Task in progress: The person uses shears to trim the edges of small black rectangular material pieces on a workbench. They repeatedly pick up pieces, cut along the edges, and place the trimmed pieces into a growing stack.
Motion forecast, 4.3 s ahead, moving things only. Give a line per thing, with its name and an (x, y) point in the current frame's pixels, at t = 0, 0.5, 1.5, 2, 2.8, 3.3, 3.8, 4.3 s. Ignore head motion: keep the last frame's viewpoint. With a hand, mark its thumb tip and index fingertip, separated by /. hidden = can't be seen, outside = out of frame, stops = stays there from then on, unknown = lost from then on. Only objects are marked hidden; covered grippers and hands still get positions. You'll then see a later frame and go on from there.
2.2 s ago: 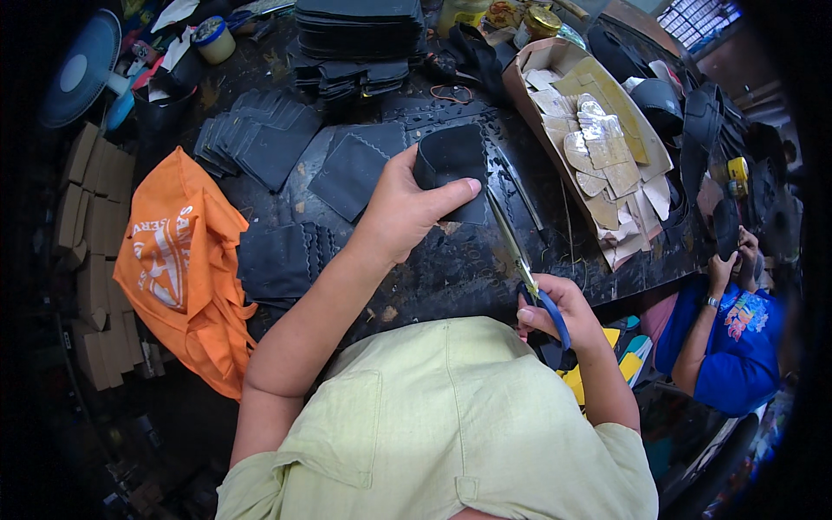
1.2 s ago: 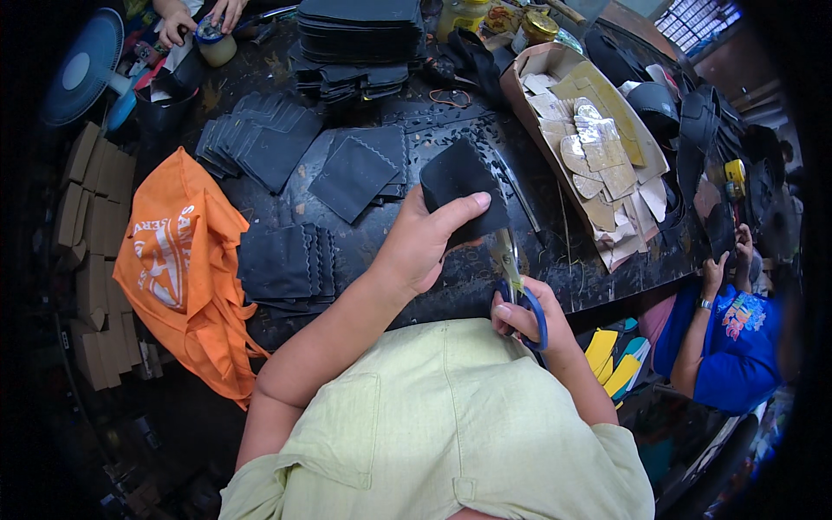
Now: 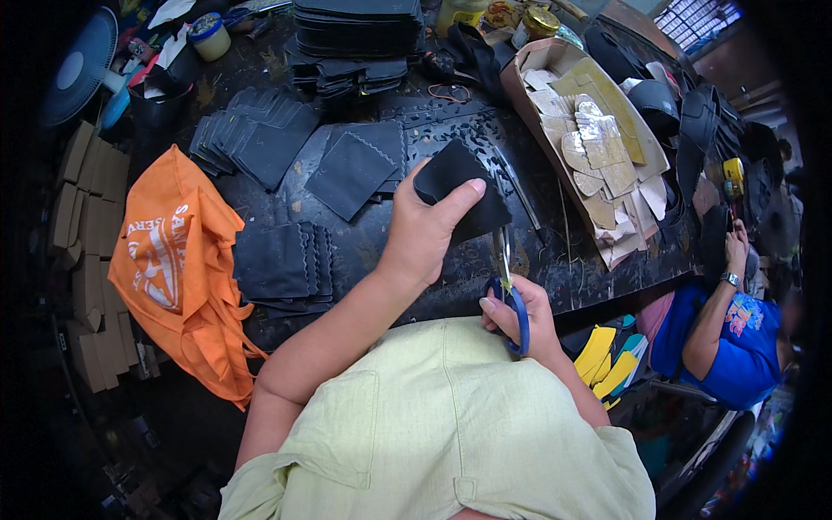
blue-handled shears: (504, 277) (521, 269) (523, 272) (508, 271) (515, 269) (520, 269) (523, 274) (508, 274)
right hand: (481, 303)/(491, 307) (510, 305)/(515, 308) (512, 311)/(528, 314) (491, 308)/(497, 307) (503, 311)/(511, 311) (512, 312)/(522, 312) (509, 313)/(523, 310) (494, 312)/(498, 309)

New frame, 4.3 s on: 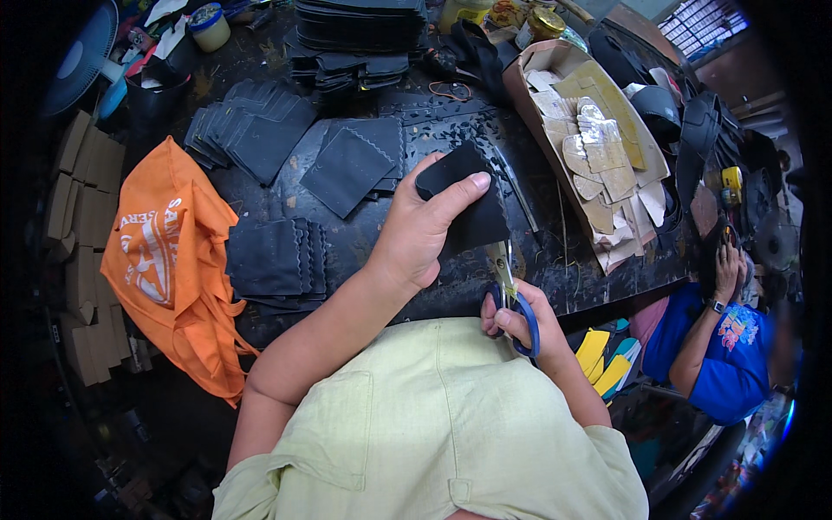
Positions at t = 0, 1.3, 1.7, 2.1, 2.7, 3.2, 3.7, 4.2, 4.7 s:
black scalloped-edge rectangular piece: (463, 196) (444, 189) (447, 192) (448, 193) (439, 192) (464, 211) (478, 227) (482, 231) (446, 227)
left hand: (484, 181)/(473, 164) (469, 181)/(463, 172) (473, 185)/(466, 176) (472, 187)/(465, 179) (464, 175)/(456, 172) (484, 194)/(478, 185) (484, 191)/(469, 177) (484, 191)/(464, 185) (467, 190)/(453, 177)
right hand: (490, 315)/(493, 311) (507, 315)/(515, 314) (504, 312)/(518, 309) (505, 308)/(520, 311) (493, 312)/(502, 310) (503, 303)/(506, 302) (498, 306)/(501, 304) (477, 300)/(480, 291) (514, 317)/(522, 316)

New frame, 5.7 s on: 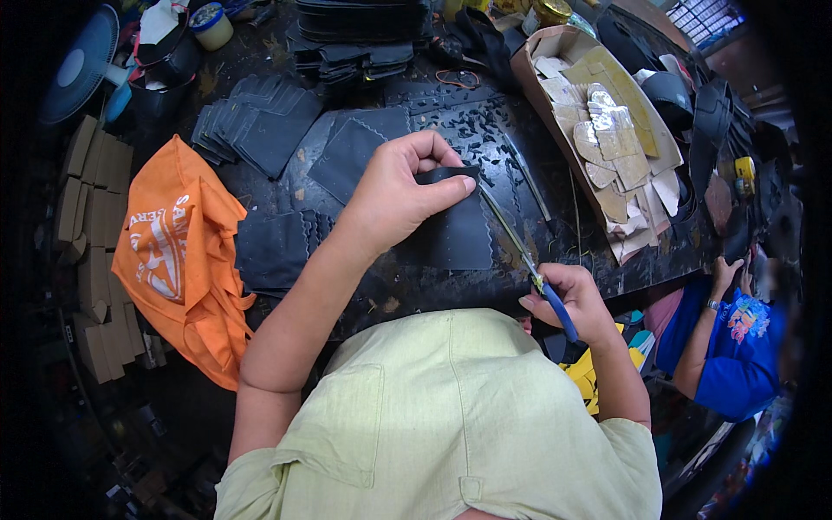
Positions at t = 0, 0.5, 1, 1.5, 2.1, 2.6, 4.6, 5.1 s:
blue-handled shears: (530, 265) (532, 264) (544, 279) (539, 281) (532, 270) (531, 269) (533, 293) (538, 302)
black scalloped-edge rectangular piece: (450, 221) (461, 226) (486, 235) (487, 233) (449, 231) (450, 232) (484, 272) (458, 279)
left hand: (472, 183)/(458, 172) (480, 183)/(471, 173) (493, 191)/(479, 181) (494, 187)/(486, 173) (474, 186)/(470, 160) (477, 186)/(471, 159) (504, 227)/(493, 206) (489, 246)/(484, 205)
right hand: (523, 302)/(543, 303) (523, 306)/(532, 301) (514, 295)/(511, 288) (504, 292)/(506, 283) (526, 317)/(537, 312) (524, 318)/(536, 311) (504, 318)/(508, 313) (526, 343)/(541, 337)

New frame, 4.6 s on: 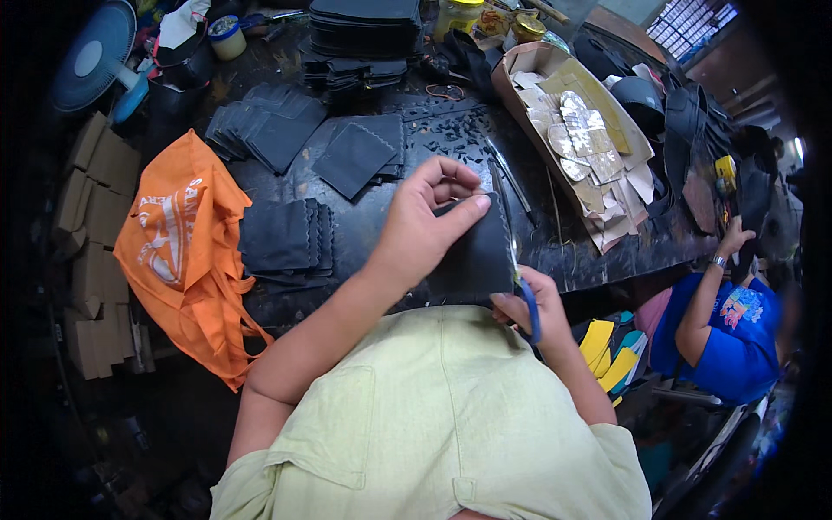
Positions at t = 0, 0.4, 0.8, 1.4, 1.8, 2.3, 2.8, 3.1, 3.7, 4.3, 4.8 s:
blue-handled shears: (517, 273) (522, 279) (515, 274) (521, 176) (484, 136) (481, 130) (473, 143) (472, 143) stops
black scalloped-edge rectangular piece: (469, 248) (446, 255) (441, 253) (279, 220) (277, 228) stops
left hand: (484, 198)/(474, 183) (472, 214)/(467, 182) (466, 213)/(461, 179) (288, 179)/(277, 156) (471, 150)/(452, 110) (471, 156)/(460, 129) (470, 158)/(464, 143) stops
right hand: (491, 297)/(495, 294) (514, 318)/(528, 314) (507, 311)/(525, 309) (501, 204)/(503, 204) (471, 148)/(464, 155) (462, 155)/(459, 154) (455, 164)/(456, 158) (454, 164)/(455, 158) (451, 164)/(454, 168) (447, 174)/(454, 166) (446, 175)/(453, 167)

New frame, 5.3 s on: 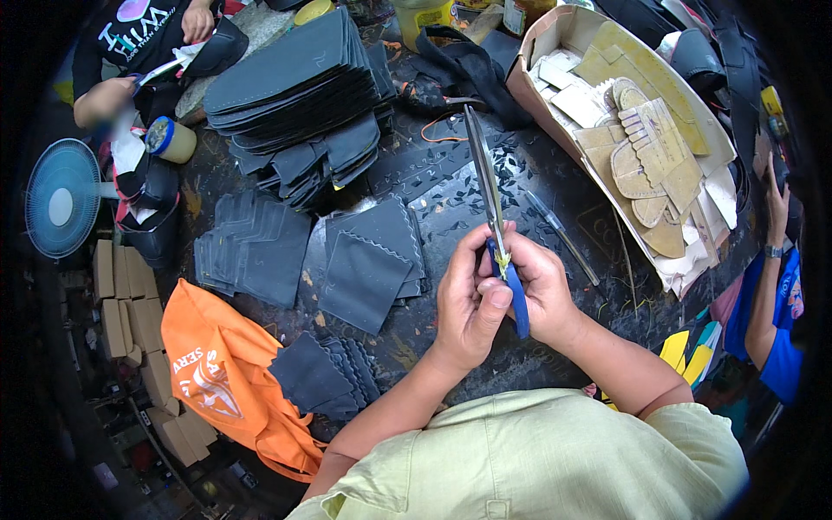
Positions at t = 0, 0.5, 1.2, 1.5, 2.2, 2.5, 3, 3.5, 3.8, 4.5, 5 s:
blue-handled shears: (498, 235) (495, 235) (519, 222) (522, 215) (534, 203) (521, 212) (512, 233) (503, 235) (508, 230) (520, 219) (576, 253)
left hand: (504, 292)/(495, 223) (504, 293)/(496, 224) (528, 290)/(499, 226) (531, 291)/(505, 236) (533, 291)/(501, 224) (528, 292)/(500, 228) (515, 295)/(497, 221) (509, 292)/(490, 220) (520, 292)/(496, 224) (522, 279)/(501, 224) (386, 280)/(326, 233)
right hand: (483, 286)/(482, 249) (480, 289)/(487, 261) (487, 277)/(494, 250) (502, 270)/(503, 243) (524, 266)/(525, 241) (505, 268)/(503, 231) (485, 281)/(496, 257) (480, 284)/(490, 253) (480, 282)/(491, 257) (497, 267)/(491, 234) (533, 322)/(546, 299)

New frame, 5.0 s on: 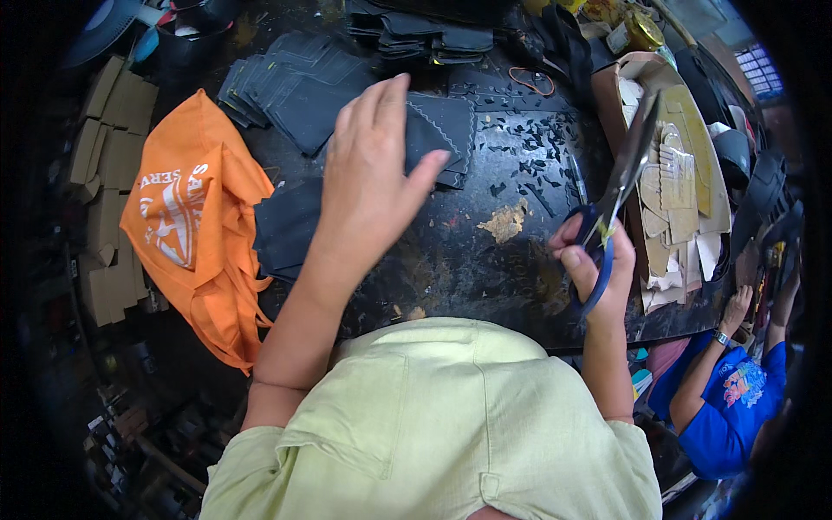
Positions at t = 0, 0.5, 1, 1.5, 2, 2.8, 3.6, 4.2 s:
blue-handled shears: (611, 205) (567, 236) (607, 212) (617, 184) (550, 262) (543, 254) (585, 237) (590, 224)
black scalloped-edge rectangular piece: (416, 140) (408, 149) (500, 259) (491, 165) (489, 122) (488, 127) (272, 224) (272, 224)
black scalloped-edge rectangular piece: (449, 120) (449, 120) (449, 120) (449, 120) (449, 120) (449, 120) (449, 120) (474, 160)
left hand: (441, 156)/(418, 86) (408, 147)/(397, 108) (506, 228)/(531, 188) (526, 183)/(533, 168) (532, 148)/(522, 124) (530, 147)/(516, 126) (308, 182)/(272, 127) (474, 151)/(469, 130)
right hand: (558, 246)/(569, 235) (522, 272)/(540, 264) (544, 256)/(560, 242) (564, 219)/(565, 215) (524, 304)/(526, 301) (520, 295)/(518, 292) (567, 267)/(551, 264) (550, 261)/(553, 245)

